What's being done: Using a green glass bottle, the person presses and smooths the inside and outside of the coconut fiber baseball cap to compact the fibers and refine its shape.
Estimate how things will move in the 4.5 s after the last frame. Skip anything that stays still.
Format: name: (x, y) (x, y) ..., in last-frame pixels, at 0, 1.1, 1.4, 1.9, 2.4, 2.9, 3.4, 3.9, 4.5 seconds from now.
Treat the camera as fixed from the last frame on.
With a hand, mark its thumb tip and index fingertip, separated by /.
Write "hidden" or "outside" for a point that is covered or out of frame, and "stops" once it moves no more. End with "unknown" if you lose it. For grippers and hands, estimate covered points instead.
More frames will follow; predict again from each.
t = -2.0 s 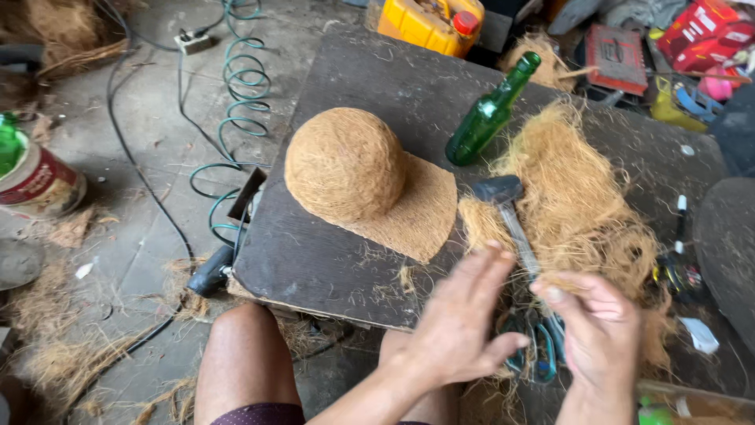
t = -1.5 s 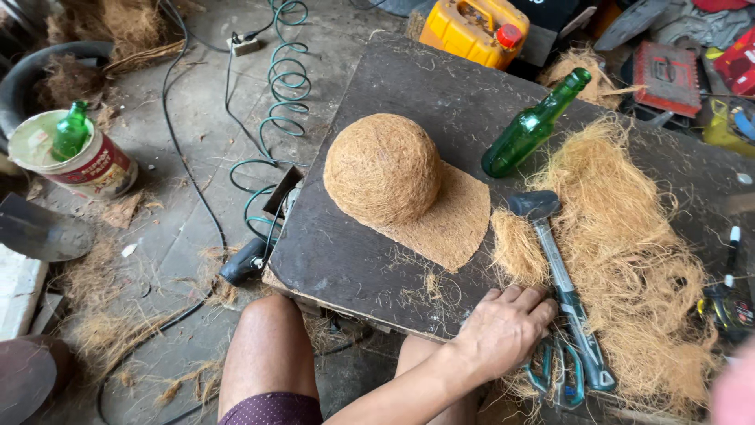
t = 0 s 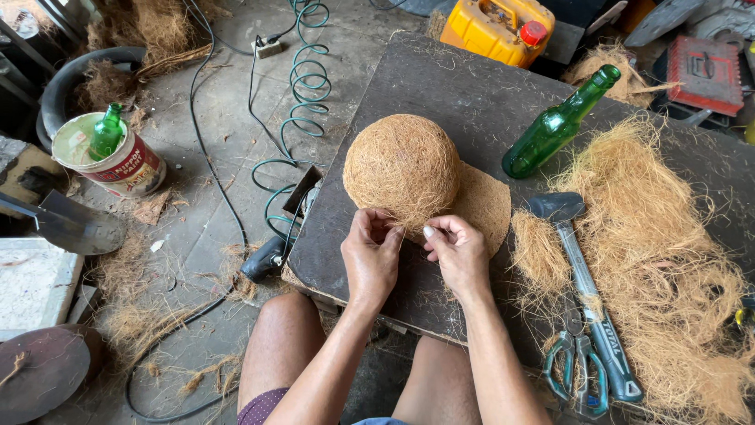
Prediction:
left hand: (399, 229)/(388, 219) (411, 244)/(404, 236) (414, 229)/(401, 227) (409, 225)/(402, 227) (404, 226)/(401, 227) (398, 226)/(394, 230) (402, 233)/(392, 223) (389, 227)/(380, 231) (350, 224)/(328, 194)
right hand: (428, 232)/(428, 227) (426, 229)/(429, 227) (425, 233)/(427, 229) (420, 226)/(428, 226) (414, 229)/(428, 225) (406, 224)/(429, 228) (409, 222)/(426, 226) (405, 224)/(426, 227) (406, 229)/(427, 227)

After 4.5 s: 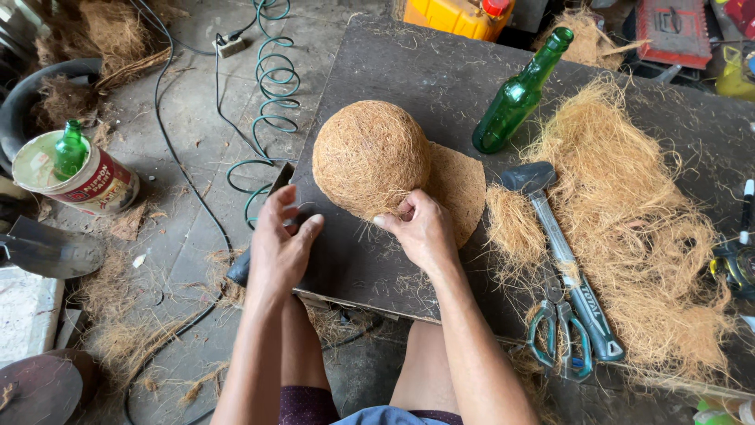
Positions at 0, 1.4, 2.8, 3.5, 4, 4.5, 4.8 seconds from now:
coconut fiber baseball cap: (389, 169) (376, 154) (311, 197) (327, 220) (318, 212) (314, 204) (323, 214)
small tuft of coconut fiber: (380, 208) (394, 193) hidden hidden hidden hidden hidden
left hand: (318, 218)/(293, 190) (382, 198)/(370, 179) (322, 227)/(317, 199) (324, 231)/(309, 208) (309, 221)/(292, 194) (313, 222)/(293, 195) (322, 230)/(303, 205)
right hand: (377, 217)/(399, 213) (406, 192)/(407, 194) (355, 254)/(369, 232) (405, 280)/(415, 217) (374, 364)/(354, 360) (522, 337)/(494, 334) (452, 203)/(456, 167)

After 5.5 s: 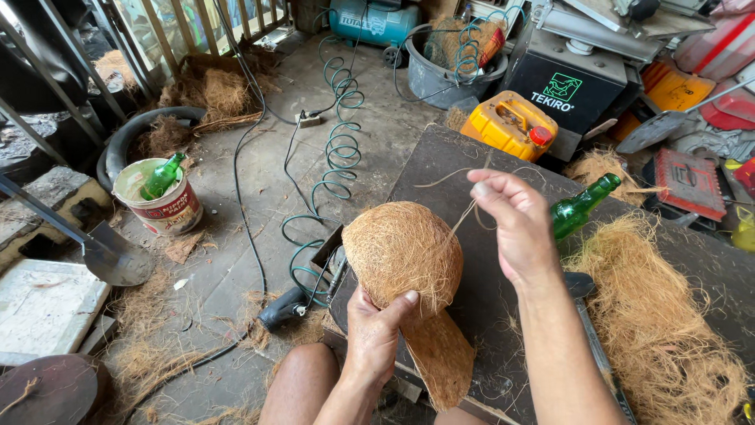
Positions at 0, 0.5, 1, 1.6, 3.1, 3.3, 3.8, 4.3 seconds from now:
coconut fiber baseball cap: (408, 277) (403, 278) (401, 280) (396, 275) (399, 276) (399, 276) (399, 280) (401, 291)
left hand: (415, 295)/(400, 270) (404, 293)/(395, 265) (378, 280)/(384, 266) (370, 283)/(378, 265) (394, 299)/(397, 269) (394, 299)/(399, 272) (380, 296)/(385, 279) (356, 287)/(378, 272)
right hand: (476, 191)/(476, 185) (607, 216)/(611, 209) (617, 298)/(655, 259) (406, 351)/(396, 289) (412, 293)/(411, 297) (413, 288)/(412, 291) (429, 336)/(420, 279) (477, 321)/(500, 281)

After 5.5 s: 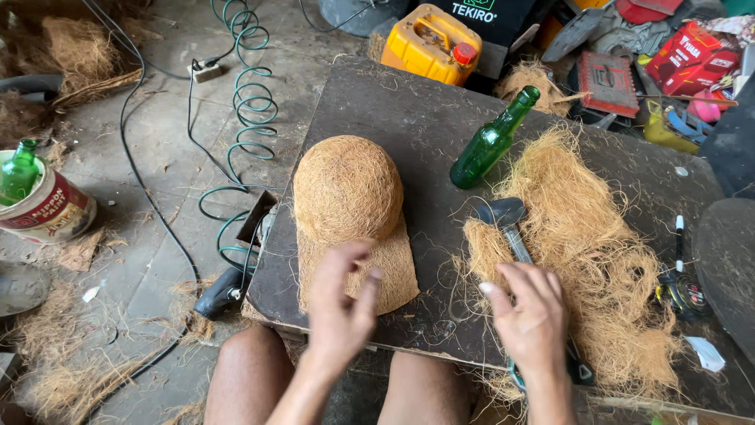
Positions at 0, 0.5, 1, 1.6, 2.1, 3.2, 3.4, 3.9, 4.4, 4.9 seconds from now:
wispy bunch of coconut fiber: hidden (503, 271) (571, 287) (427, 277) (351, 262) (341, 259) (341, 258) (339, 259) (342, 261) (321, 269)
left hand: (372, 272)/(370, 248) (483, 288)/(514, 245) (504, 277)/(508, 259) (403, 303)/(409, 266) (351, 270)/(351, 269) (338, 265)/(323, 245) (329, 261)/(312, 242) (327, 261)/(314, 241) (329, 264)/(311, 243) (298, 286)/(298, 279)
right hand: (486, 288)/(501, 263) (505, 275)/(507, 265) (602, 283)/(598, 278) (448, 276)/(452, 267) (365, 266)/(360, 257) (350, 261)/(349, 260) (357, 256)/(356, 255) (353, 258)/(355, 249) (352, 260)/(355, 246) (341, 260)/(346, 251)

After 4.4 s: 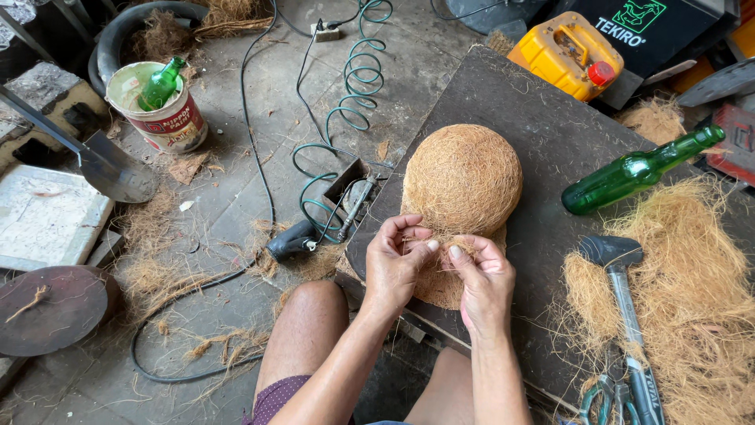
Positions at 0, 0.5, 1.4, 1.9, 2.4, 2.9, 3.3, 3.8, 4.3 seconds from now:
wispy bunch of coconut fiber: (444, 246) (428, 246) (435, 239) (447, 226) (435, 233) (436, 228) stops
left hand: (434, 244)/(419, 219) (411, 255)/(411, 249) (411, 207)/(431, 220) (416, 199)/(436, 203) (407, 201)/(427, 212) (433, 224)/(431, 218) (430, 216)/(426, 219) (436, 221)/(431, 222) (431, 217)/(429, 212)
right hand: (453, 248)/(459, 235) (443, 244)/(450, 237) (455, 233)/(458, 229) (478, 246)/(477, 226) (452, 242)/(446, 222) (457, 240)/(453, 222) stops

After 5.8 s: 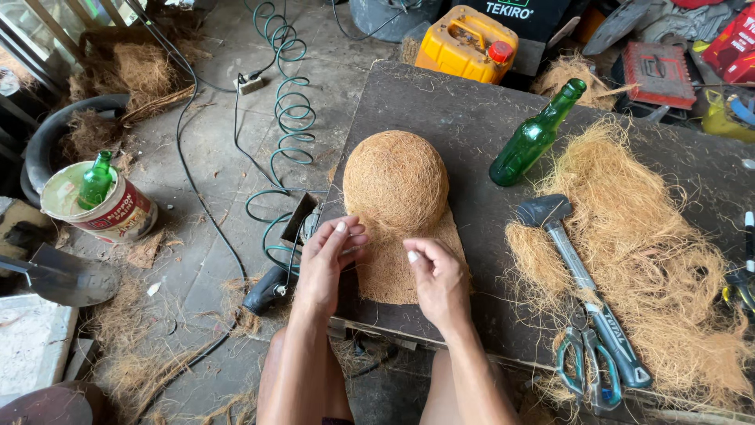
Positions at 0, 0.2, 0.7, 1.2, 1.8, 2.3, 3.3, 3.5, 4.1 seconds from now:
wispy bunch of coconut fiber: (382, 236) (380, 233) (389, 231) (383, 236) (391, 225) (387, 223) (393, 222) hidden hidden
left hand: (342, 224)/(358, 218) (342, 225)/(361, 223) (377, 222)/(395, 228) (334, 214)/(354, 231) (384, 228)/(380, 229) (373, 222)/(375, 221) (319, 216)/(348, 213) (314, 234)/(336, 219) (316, 232)/(328, 219)
right hand: (413, 254)/(403, 240) (382, 270)/(373, 256) (376, 305)/(378, 301) (420, 263)/(408, 254) (406, 239)/(397, 223) (407, 240)/(394, 225) (432, 234)/(429, 219) (459, 232)/(460, 215) (468, 258)/(477, 238)

